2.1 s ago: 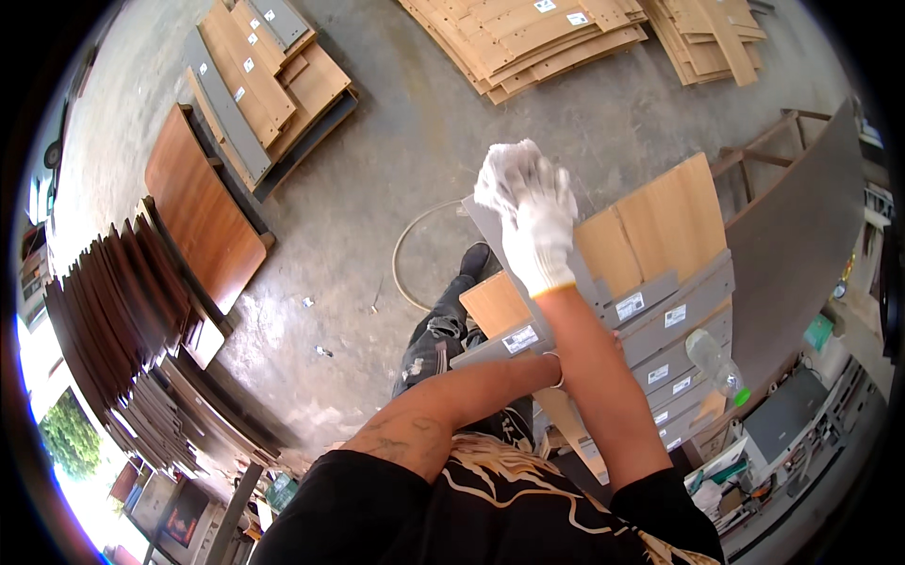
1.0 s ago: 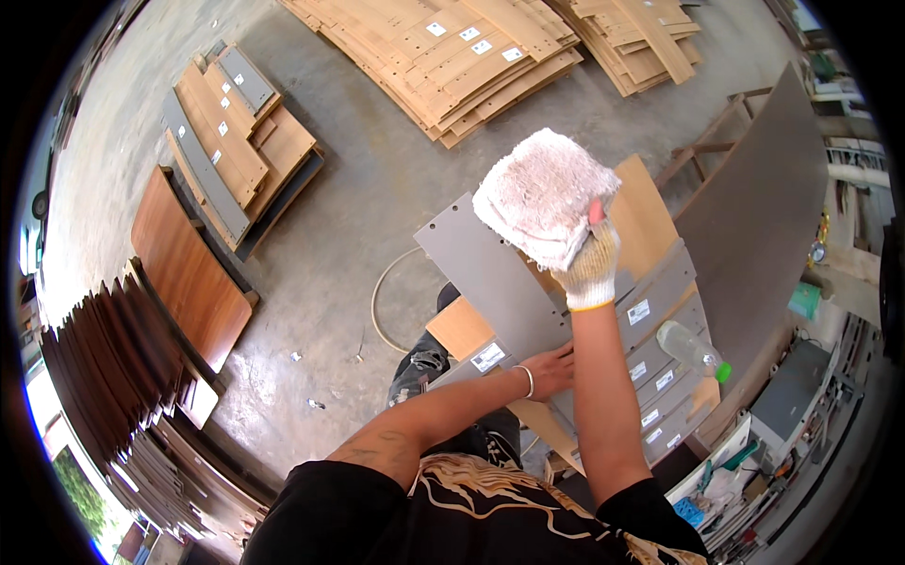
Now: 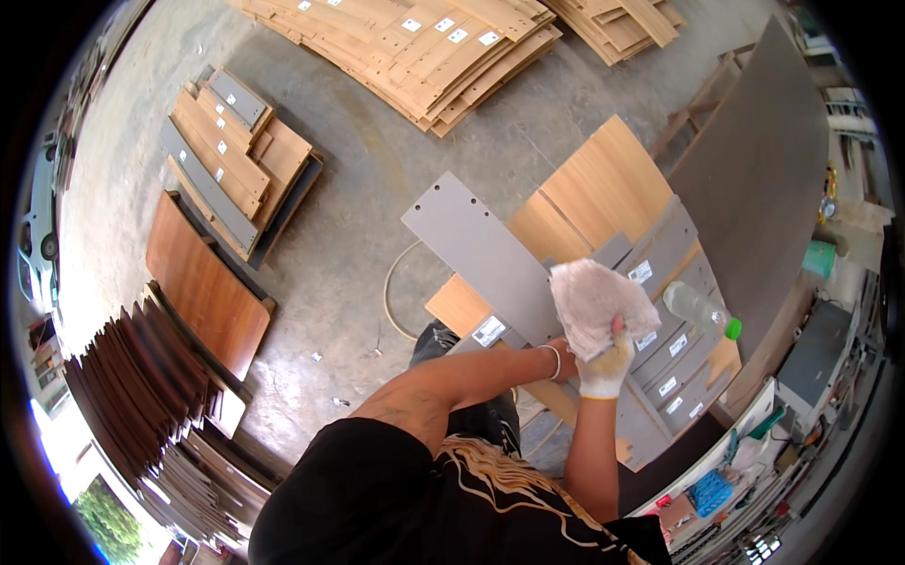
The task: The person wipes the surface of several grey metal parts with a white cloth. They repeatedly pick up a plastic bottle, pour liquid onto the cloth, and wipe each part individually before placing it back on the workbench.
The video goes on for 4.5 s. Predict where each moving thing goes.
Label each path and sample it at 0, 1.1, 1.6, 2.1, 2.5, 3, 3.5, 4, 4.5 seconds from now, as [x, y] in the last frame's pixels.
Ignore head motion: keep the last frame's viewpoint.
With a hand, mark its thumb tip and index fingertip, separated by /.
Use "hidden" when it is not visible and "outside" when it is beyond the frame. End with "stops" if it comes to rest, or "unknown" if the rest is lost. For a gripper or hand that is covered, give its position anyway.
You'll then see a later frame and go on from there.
white cloth: [598, 304] [544, 500] [532, 491] [577, 474] [565, 475] [535, 487] [508, 485] [598, 435] [613, 409]
long grey panel: [544, 318] [605, 332] [587, 320] [587, 320] [587, 320] [597, 331] [583, 347] [589, 350] [595, 361]
narrow grey strip with label: [489, 331] [489, 331] [489, 331] [498, 287] [545, 236] [571, 258] stops
left hand: [576, 367]/[608, 350] [608, 332]/[613, 314] [515, 353]/[529, 336] [424, 302]/[431, 309] [477, 294]/[473, 295] [575, 369]/[615, 349] [566, 369]/[614, 352] [591, 359]/[620, 346] [613, 360]/[634, 347]
right hand: [621, 318]/[610, 295] [551, 506]/[555, 492] [542, 502]/[539, 486] [584, 483]/[583, 468] [572, 483]/[572, 468] [543, 499]/[545, 483] [514, 499]/[518, 482] [585, 439]/[592, 435] [599, 410]/[614, 404]

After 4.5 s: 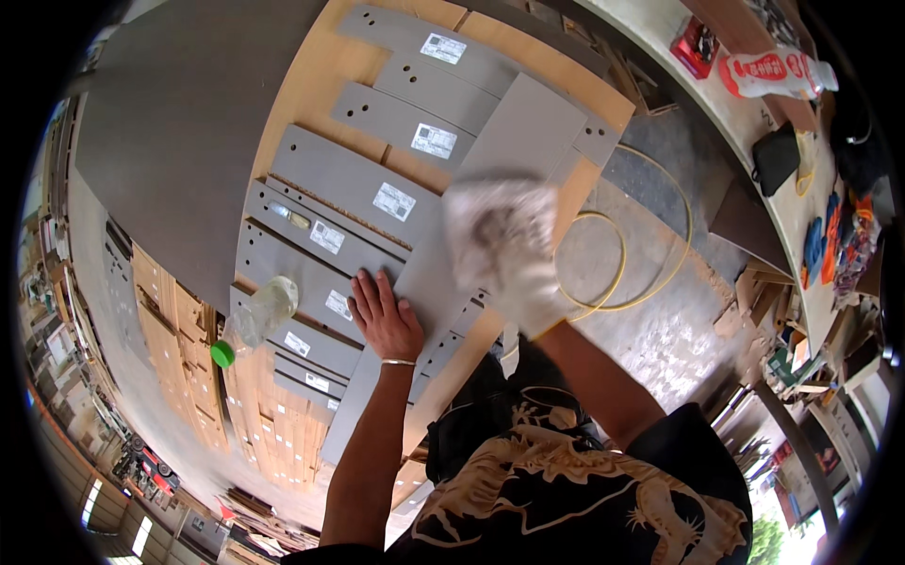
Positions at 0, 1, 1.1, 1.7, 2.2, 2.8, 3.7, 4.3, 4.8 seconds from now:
white cloth: [498, 226] [523, 67] [531, 80] [538, 75] [547, 98] [471, 155] [416, 292] [371, 359] [355, 375]
left hand: [403, 298]/[379, 270] [406, 299]/[386, 270] [406, 301]/[385, 271] [405, 298]/[384, 269] [403, 300]/[380, 271] [406, 296]/[386, 264] [398, 388]/[364, 377] [377, 417]/[353, 409] [373, 414]/[350, 404]
right hand: [495, 265]/[490, 226] [499, 110]/[502, 74] [527, 111]/[534, 76] [515, 100]/[521, 71] [512, 147]/[510, 125] [454, 184]/[442, 157] [427, 324]/[403, 304] [393, 372]/[373, 362] [381, 393]/[362, 383]

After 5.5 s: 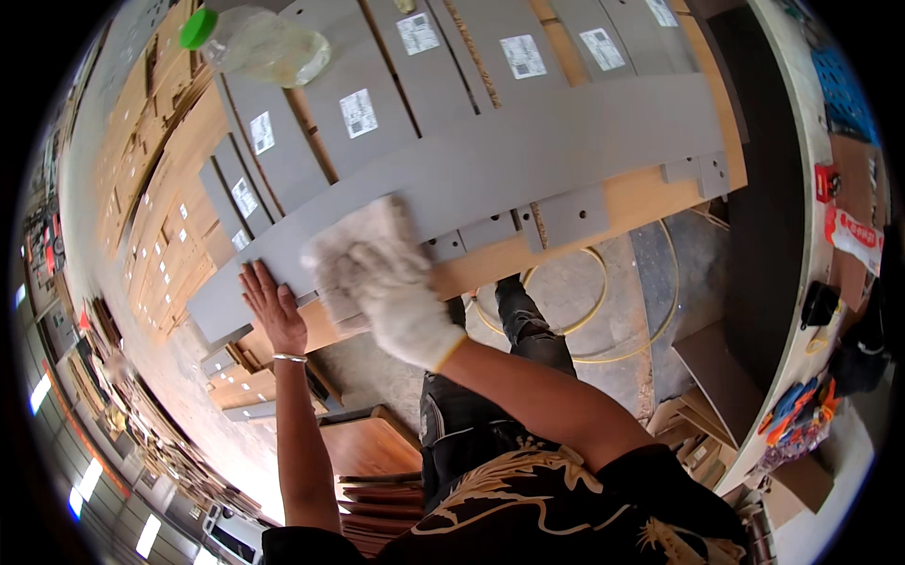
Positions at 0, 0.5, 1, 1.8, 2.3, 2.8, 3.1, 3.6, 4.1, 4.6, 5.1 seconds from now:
white cloth: [362, 254] [584, 172] [268, 317] [231, 270] [270, 334] [470, 120] [575, 132] [580, 113] [542, 78] [465, 94] [662, 146]
clear plastic bottle with green cap: [264, 47] [264, 47] [264, 47] [264, 47] [264, 47] [264, 47] [264, 47] [431, 7] outside [333, 25] [317, 22]
left hand: [282, 286]/[256, 261] [350, 316]/[305, 287] [456, 372]/[443, 333] [413, 197]/[414, 158] [522, 155]/[497, 112] [423, 208]/[390, 155] [320, 88]/[268, 71] [394, 45]/[410, 16] [335, 32]/[355, 10] [359, 51]/[340, 21] [410, 168]/[393, 128]
right hand: [383, 301]/[358, 269] [571, 221]/[553, 183] [291, 345]/[268, 327] [254, 295]/[227, 280] [288, 350]/[272, 350] [530, 87]/[485, 79] [617, 146]/[577, 128] [618, 126]/[588, 98] [594, 78]/[544, 44] [539, 108]/[509, 78] [628, 178]/[634, 166]

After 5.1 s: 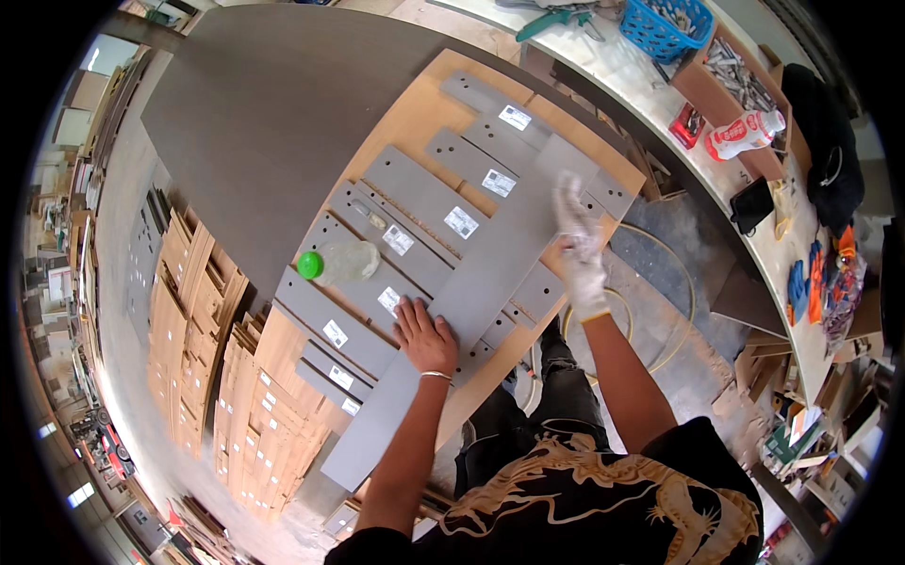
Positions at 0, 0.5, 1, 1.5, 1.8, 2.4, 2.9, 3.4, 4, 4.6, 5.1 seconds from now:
white cloth: [570, 212] [554, 155] [510, 196] [537, 170] [554, 163] [589, 186] [573, 154] [572, 150] [494, 247] [586, 200] [582, 207]
right hand: [561, 249]/[562, 237] [518, 184]/[514, 172] [510, 200]/[511, 182] [530, 179]/[531, 153] [544, 176]/[543, 151] [571, 200]/[574, 173] [574, 177]/[578, 151] [559, 163]/[564, 137] [497, 248]/[485, 236] [563, 233]/[559, 208] [574, 231]/[567, 206]

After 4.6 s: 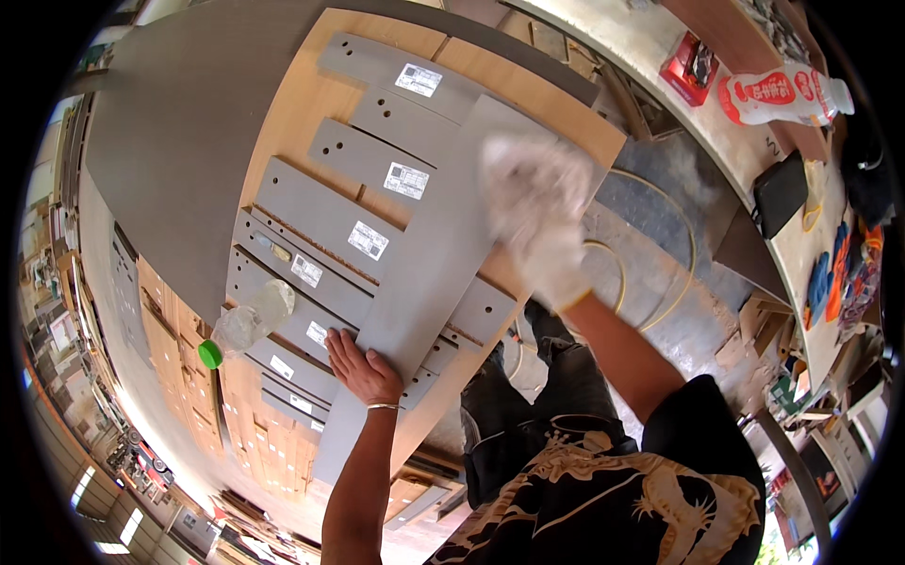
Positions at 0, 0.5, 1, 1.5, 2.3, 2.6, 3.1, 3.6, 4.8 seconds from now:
white cloth: [534, 184] [533, 187] [505, 218] [505, 213] [456, 278] [460, 283] [427, 341] [493, 245] [447, 176]
right hand: [504, 233]/[494, 200] [524, 221]/[512, 189] [490, 266]/[486, 235] [504, 235]/[493, 201] [473, 283]/[459, 258] [454, 312]/[453, 280] [440, 348]/[424, 330] [466, 296]/[472, 270] [411, 244]/[402, 235]

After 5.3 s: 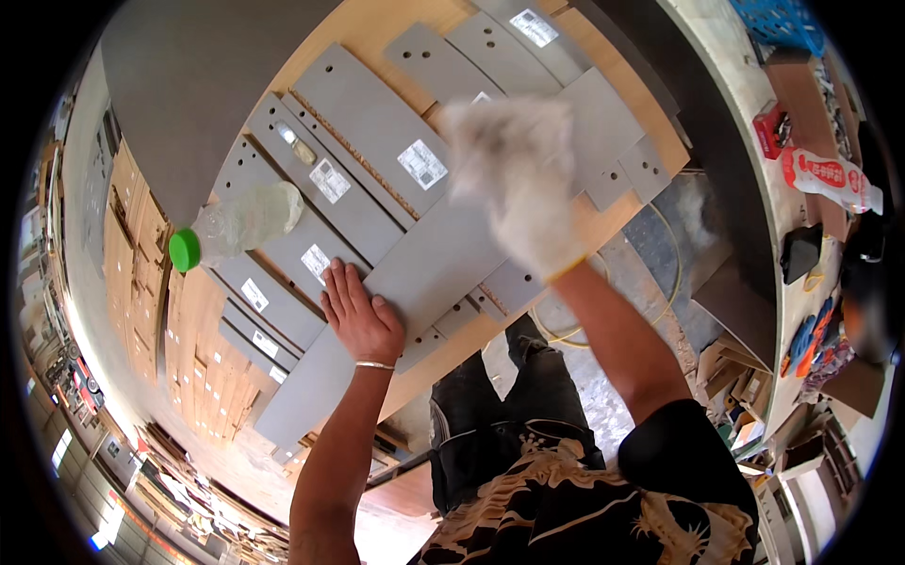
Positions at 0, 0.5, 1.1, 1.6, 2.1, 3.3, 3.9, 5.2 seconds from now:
white cloth: [509, 144] [582, 79] [420, 224] [396, 243] [503, 148] [490, 317] [495, 430] [450, 400]
left hand: [377, 295]/[347, 262] [377, 294]/[348, 263] [372, 296]/[342, 264] [376, 298]/[346, 268] [374, 291]/[346, 261] [456, 371]/[460, 343] [445, 438]/[448, 401] [426, 415]/[396, 384]
right hand: [515, 153]/[514, 131] [535, 101]/[544, 74] [429, 248]/[417, 219] [379, 270]/[374, 242] [463, 185]/[470, 156] [516, 342]/[492, 300] [540, 449]/[490, 396] [467, 431]/[456, 371]

